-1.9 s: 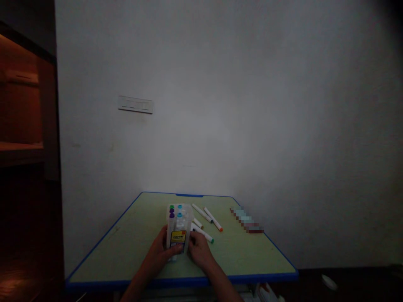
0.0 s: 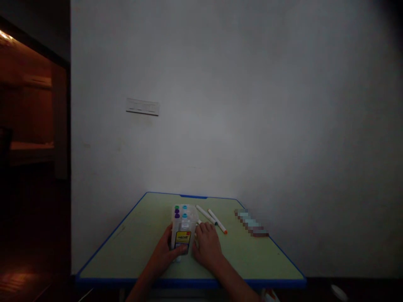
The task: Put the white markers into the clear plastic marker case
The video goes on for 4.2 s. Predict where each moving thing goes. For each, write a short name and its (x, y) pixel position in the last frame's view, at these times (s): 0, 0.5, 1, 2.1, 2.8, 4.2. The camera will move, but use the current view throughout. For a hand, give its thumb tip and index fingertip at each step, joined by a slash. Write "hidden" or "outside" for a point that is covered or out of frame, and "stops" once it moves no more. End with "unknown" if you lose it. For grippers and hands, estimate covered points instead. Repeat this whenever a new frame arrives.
left hand: (186, 248)/(182, 226) (164, 237)/(166, 235) (167, 231)/(165, 238) (172, 232)/(167, 241) (171, 233)/(164, 244) (174, 229)/(170, 232)

